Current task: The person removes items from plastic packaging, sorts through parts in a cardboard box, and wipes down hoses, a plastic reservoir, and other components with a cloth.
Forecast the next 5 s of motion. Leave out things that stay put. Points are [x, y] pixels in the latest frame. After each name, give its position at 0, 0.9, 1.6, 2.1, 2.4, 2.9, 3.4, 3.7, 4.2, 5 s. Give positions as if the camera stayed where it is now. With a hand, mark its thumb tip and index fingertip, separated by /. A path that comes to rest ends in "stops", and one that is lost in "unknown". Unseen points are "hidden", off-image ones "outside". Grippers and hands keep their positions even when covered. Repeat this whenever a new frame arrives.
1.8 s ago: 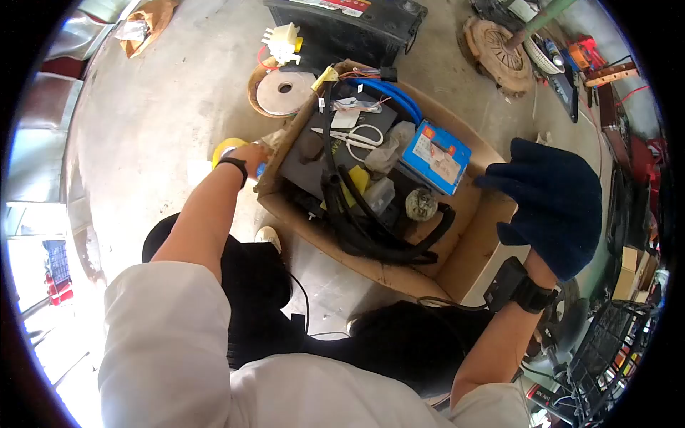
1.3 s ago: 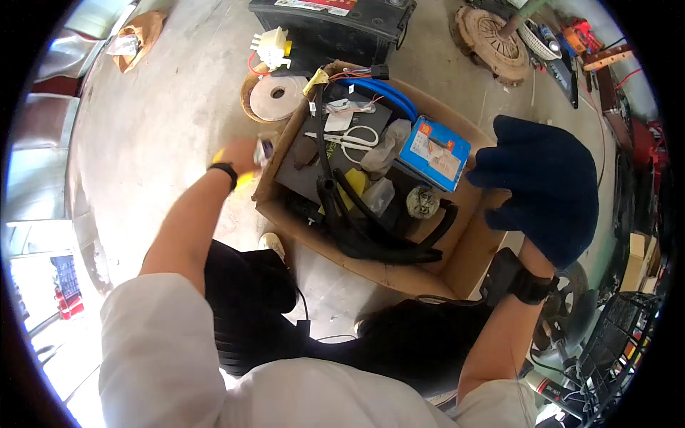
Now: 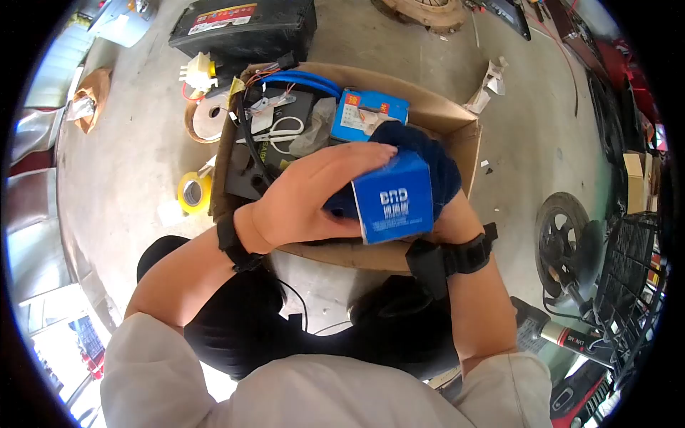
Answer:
dark blue cloth: [430, 163] [437, 164] [522, 143] [523, 143] [520, 145] [501, 140] [442, 120] [437, 118] [436, 122] [415, 122]
small blue carton: [392, 198] [370, 132] [352, 179] [359, 163] [363, 163] [356, 157] stops
left hand: [371, 220]/[393, 159] [370, 181]/[362, 101] [345, 191]/[355, 162] [356, 177]/[362, 148] [360, 180]/[368, 149] [297, 113]/[291, 89] [206, 200]/[194, 195] [210, 197]/[198, 187] [211, 182]/[200, 177] [149, 151]/[135, 155]
right hand: [379, 189]/[382, 143] [362, 172]/[385, 118] [514, 143]/[539, 124] [519, 146]/[541, 129] [520, 146]/[540, 127] [513, 140]/[532, 121] [477, 123]/[499, 103] [462, 116]/[482, 96] [463, 115]/[481, 94] [447, 114]/[463, 91]

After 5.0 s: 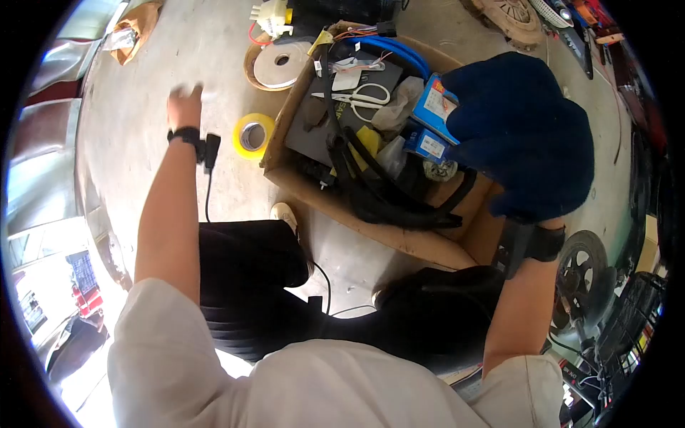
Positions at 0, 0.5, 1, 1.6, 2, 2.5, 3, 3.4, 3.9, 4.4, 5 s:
dark blue cloth: [521, 134] [538, 166] [524, 157] [524, 169] [538, 179] [537, 164] [544, 175] [525, 171] [590, 175] [586, 179] [598, 206]
clear plastic case: hidden [500, 153] [487, 161] [488, 127] [498, 140] [493, 195] [500, 126] [488, 149] [432, 178] [455, 125] [503, 143]
left hand: [200, 85]/[181, 87] [501, 193]/[497, 125] [464, 190]/[500, 150] [496, 154]/[483, 87] [485, 168]/[503, 115] [494, 196]/[537, 168] [496, 90]/[487, 86] [501, 185]/[498, 126] [433, 176]/[426, 154] [450, 120]/[438, 110] [504, 137]/[501, 120]
right hand: [553, 138]/[566, 122] [518, 144]/[529, 117] [490, 156]/[509, 115] [481, 149]/[518, 129] [495, 159]/[524, 118] [494, 166]/[506, 116] [520, 144]/[552, 119] [499, 149]/[526, 124] [575, 151]/[588, 138] [591, 171]/[600, 162] [603, 197]/[612, 190]

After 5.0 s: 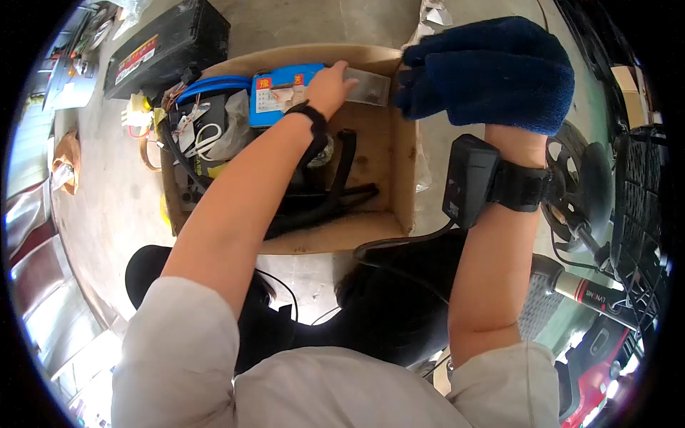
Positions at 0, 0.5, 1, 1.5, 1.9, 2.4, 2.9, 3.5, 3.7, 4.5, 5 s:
dark blue cloth: [492, 77] [505, 85] [446, 62] [344, 61] [323, 60] [301, 84] [294, 126] [225, 101] [258, 129] [250, 128] [276, 138]
clear plastic case: [364, 87] [355, 93] [343, 94] [343, 94] [343, 94] [343, 94] [343, 94] hidden hidden hidden hidden
white plastic reservoir with yellow cap: [138, 112] [138, 112] [138, 112] [138, 112] [138, 112] [138, 112] [127, 116] [171, 140] [200, 156] [205, 162] [210, 158]
left hand: [353, 81]/[342, 67] [362, 118]/[367, 107] [131, 123]/[130, 116] [194, 207]/[193, 200] [183, 207]/[184, 204] [140, 135]/[121, 132] [124, 117]/[130, 124] [144, 176]/[151, 123] [177, 174]/[183, 134] [202, 184]/[194, 137] [193, 181]/[192, 139]
right hand: [489, 59]/[500, 41] [495, 66]/[506, 47] [446, 40]/[453, 16] [334, 42]/[346, 11] [297, 50]/[309, 15] [277, 84]/[294, 32] [276, 152]/[282, 82] [196, 117]/[191, 66] [222, 136]/[203, 101] [237, 168]/[210, 120] [255, 148]/[239, 115]

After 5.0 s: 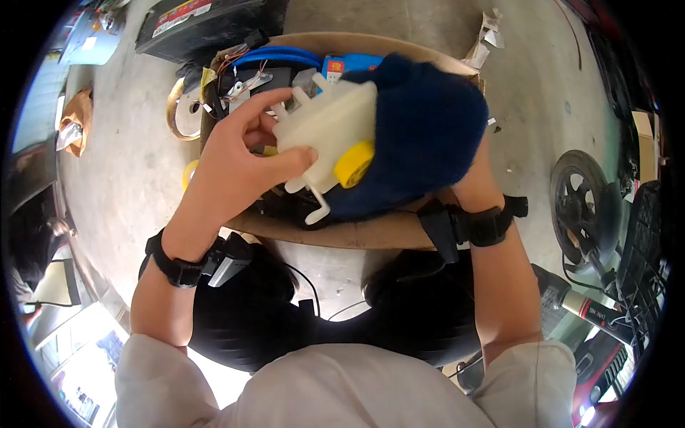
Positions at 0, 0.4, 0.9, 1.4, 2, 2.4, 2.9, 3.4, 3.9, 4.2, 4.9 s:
dark blue cloth: [420, 134] [427, 127] [417, 106] [432, 124] [396, 119] [397, 87] [426, 98] [441, 106] [438, 102] [418, 114] [387, 124]
white plastic reservoir with yellow cap: [330, 134] [342, 122] [339, 100] [342, 103] [337, 102] [325, 79] [309, 66] [347, 99] [347, 125] [339, 129] [326, 116]
left hand: [312, 157]/[294, 105] [335, 158]/[317, 93] [341, 129]/[326, 96] [338, 122]/[325, 97] [327, 130]/[304, 100] [302, 102]/[298, 71] [264, 73]/[288, 66] [313, 131]/[307, 54] [292, 151]/[354, 115] [295, 149]/[350, 113] [332, 159]/[318, 55]
right hand: [386, 137]/[382, 96] [388, 125]/[371, 93] [357, 141]/[369, 79] [375, 119]/[371, 80] [357, 141]/[349, 118] [384, 117]/[385, 55] [373, 136]/[377, 56] [381, 111]/[397, 58] [396, 117]/[384, 62] [374, 126]/[367, 92] [333, 136]/[331, 90]

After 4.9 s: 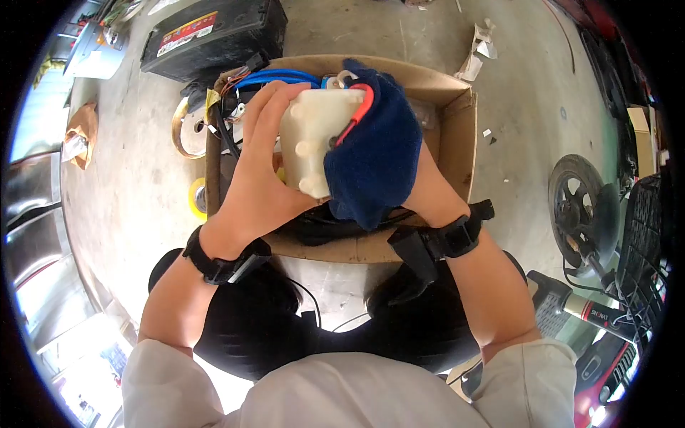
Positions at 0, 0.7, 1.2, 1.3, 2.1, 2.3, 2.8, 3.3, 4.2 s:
dark blue cloth: [377, 148] [379, 128] [346, 138] [342, 153] [562, 111] [570, 119] [569, 131] [555, 123] [532, 88]
white plastic reservoir with yellow cap: [323, 139] [317, 147] [308, 149] [305, 160] [403, 114] [431, 127] [427, 128] [419, 110] [425, 115]
left hand: [329, 179]/[313, 87] [318, 170]/[330, 106] [303, 175]/[311, 101] [304, 188]/[317, 117] [436, 146]/[395, 106] [454, 149]/[413, 120] [452, 149]/[411, 127] [435, 118]/[403, 110] [207, 107]/[209, 101]
right hand: [328, 160]/[325, 119] [343, 133]/[342, 113] [320, 159]/[306, 138] [320, 158]/[313, 141] [554, 133]/[562, 119] [560, 150]/[568, 136] [558, 175]/[567, 162] [556, 155]/[565, 142] [539, 108]/[548, 94]

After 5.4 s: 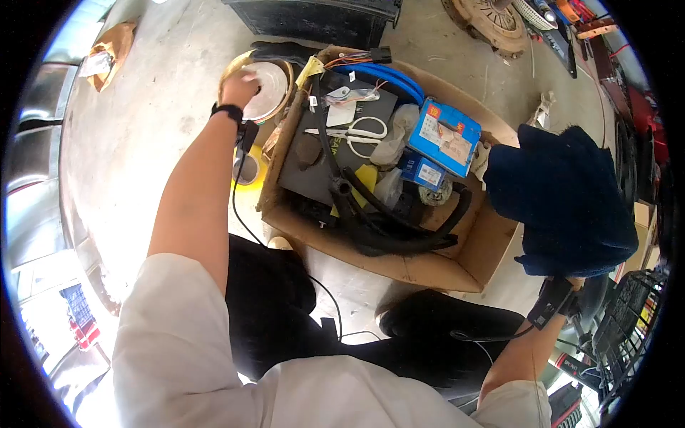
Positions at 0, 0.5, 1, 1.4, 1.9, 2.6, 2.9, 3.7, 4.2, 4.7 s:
dark blue cloth: [564, 200] [562, 224] [551, 193] [489, 225] [555, 221] [551, 226] [508, 229] [509, 226] [546, 200] [543, 196]
black work gloves: [284, 51] [288, 39] [504, 198] [480, 274] [519, 249] [534, 234] [510, 243] [516, 235] [525, 214] [506, 242]
left hand: [256, 82]/[254, 74] [262, 34]/[263, 24] [497, 173]/[482, 109] [469, 278]/[483, 199] [485, 275]/[494, 179] [489, 275]/[502, 167] [497, 279]/[517, 176] [505, 259]/[506, 150] [505, 225]/[505, 118] [500, 237]/[478, 213]
right hand: [578, 228]/[590, 218] [574, 236]/[588, 224] [526, 170]/[553, 137] [472, 204]/[485, 180] [518, 216]/[538, 187] [561, 211]/[558, 185] [491, 218]/[494, 201] [501, 214]/[501, 186] [524, 200]/[539, 169] [544, 196]/[547, 169]

